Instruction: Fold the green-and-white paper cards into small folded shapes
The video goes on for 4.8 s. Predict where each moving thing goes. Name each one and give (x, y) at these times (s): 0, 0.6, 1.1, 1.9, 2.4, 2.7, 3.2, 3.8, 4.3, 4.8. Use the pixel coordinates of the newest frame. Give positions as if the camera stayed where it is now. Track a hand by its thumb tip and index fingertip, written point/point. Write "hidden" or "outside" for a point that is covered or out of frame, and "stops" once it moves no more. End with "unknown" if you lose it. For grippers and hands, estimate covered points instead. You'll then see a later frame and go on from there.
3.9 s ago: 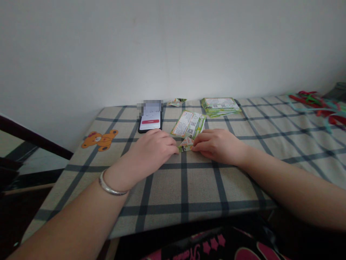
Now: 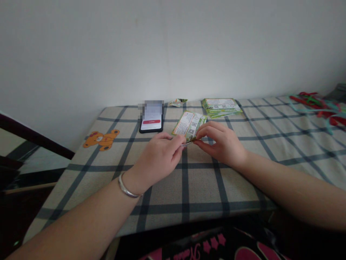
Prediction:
left hand: (181, 147)/(183, 146) (183, 146)/(182, 146) (182, 147)/(183, 145) (183, 147)/(185, 148) (184, 149)/(186, 150) (185, 149)/(184, 152) (184, 148)/(183, 151) (184, 148)/(184, 149) (182, 149)/(180, 143) (177, 143)/(178, 138)
right hand: (197, 142)/(198, 140) (198, 141)/(200, 142) (196, 142)/(195, 140) (195, 143)/(195, 141) (197, 143)/(195, 145) (195, 145)/(193, 146) (195, 143)/(193, 144) (195, 144)/(195, 144) (192, 146)/(191, 146) (199, 138)/(197, 140)

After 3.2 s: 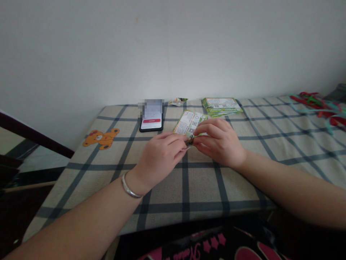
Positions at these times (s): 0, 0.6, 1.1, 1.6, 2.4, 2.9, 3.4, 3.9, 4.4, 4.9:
folded green-and-white paper card: (189, 142) (190, 142) (185, 143) (187, 136) (191, 132) (187, 142) (187, 145) (189, 144) (189, 138) (189, 140)
left hand: (185, 147)/(185, 150) (185, 147)/(185, 148) (183, 147)/(181, 141) (178, 142)/(179, 137) (181, 144)/(187, 142) (183, 149)/(189, 140) (181, 145)/(186, 144) (184, 143)/(185, 142) (183, 143)/(182, 141) (184, 145)/(186, 143)
right hand: (196, 142)/(195, 143) (196, 143)/(196, 143) (193, 145)/(192, 145) (200, 137)/(198, 139) (200, 132)/(198, 124) (195, 143)/(191, 141) (192, 152)/(189, 146) (195, 147)/(193, 147) (197, 140)/(200, 139) (197, 140)/(197, 139)

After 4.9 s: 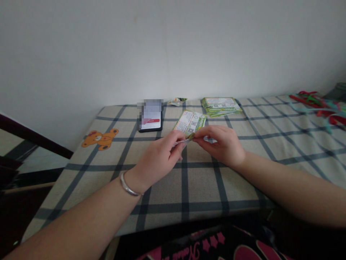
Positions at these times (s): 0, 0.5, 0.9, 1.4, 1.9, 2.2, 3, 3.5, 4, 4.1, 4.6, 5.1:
left hand: (183, 145)/(184, 143) (183, 146)/(185, 146) (183, 146)/(186, 147) (184, 148)/(184, 147) (184, 148)/(182, 149) (183, 149)/(181, 150) (183, 147)/(181, 148) (183, 147)/(181, 144) (183, 147)/(181, 146) (183, 145)/(180, 145) (175, 141)/(179, 144) (174, 143)/(178, 144)
right hand: (196, 140)/(196, 138) (194, 142)/(194, 140) (194, 143)/(194, 142) (193, 144)/(194, 144) (193, 142)/(193, 142) (194, 143)/(193, 145) (192, 144)/(195, 143) (191, 145)/(192, 138) (192, 144)/(193, 147) (193, 143)/(195, 146) (196, 138)/(198, 142) (196, 138)/(197, 141)

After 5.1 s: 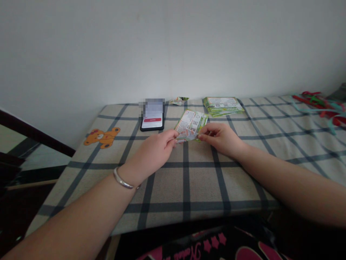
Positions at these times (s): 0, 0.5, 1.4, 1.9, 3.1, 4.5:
folded green-and-white paper card: (187, 135) (188, 143) (190, 143) (191, 144) (189, 145) (188, 143)
left hand: (175, 141)/(180, 142) (186, 146)/(185, 147) (185, 144)/(183, 147) (186, 146)/(183, 148) (188, 145)/(186, 148) (184, 143)/(185, 145)
right hand: (198, 136)/(199, 140) (193, 145)/(193, 146) (194, 144)/(193, 145) (193, 143)/(193, 147) (195, 145)/(194, 147) (194, 145)/(190, 144)

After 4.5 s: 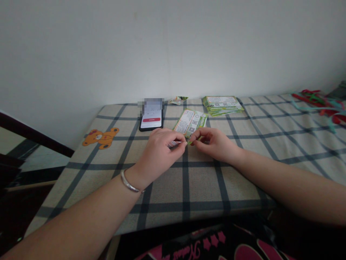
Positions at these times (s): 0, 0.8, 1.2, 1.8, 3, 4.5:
folded green-and-white paper card: (188, 143) (188, 143) (186, 136) (186, 132) (187, 141) (190, 143)
left hand: (184, 143)/(185, 146) (185, 144)/(186, 145) (182, 141)/(182, 139) (177, 139)/(180, 129) (181, 139)/(185, 137) (184, 142)/(184, 144)
right hand: (194, 145)/(190, 144) (192, 146)/(193, 145) (197, 133)/(199, 134) (200, 128)/(199, 124) (192, 146)/(189, 143) (191, 141)/(192, 144)

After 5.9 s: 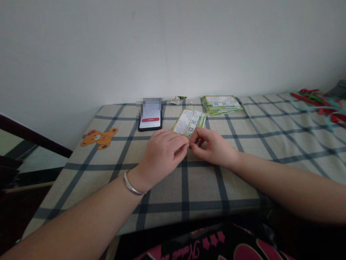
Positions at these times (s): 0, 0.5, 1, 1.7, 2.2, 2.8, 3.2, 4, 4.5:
folded green-and-white paper card: (189, 145) (189, 143) (187, 142) (186, 137) (187, 138) (186, 136) (187, 137) (188, 141) (188, 140)
left hand: (187, 145)/(186, 149) (185, 144)/(186, 148) (183, 143)/(185, 146) (179, 138)/(181, 132) (179, 138)/(184, 127) (186, 147)/(187, 128) (188, 146)/(186, 128) (186, 144)/(187, 131) (185, 143)/(188, 129)
right hand: (192, 147)/(193, 147) (194, 146)/(194, 146) (192, 146)/(193, 144) (192, 137)/(195, 139) (194, 128)/(200, 131) (191, 136)/(194, 130) (188, 141)/(190, 131) (193, 141)/(186, 132) (195, 140)/(186, 132)

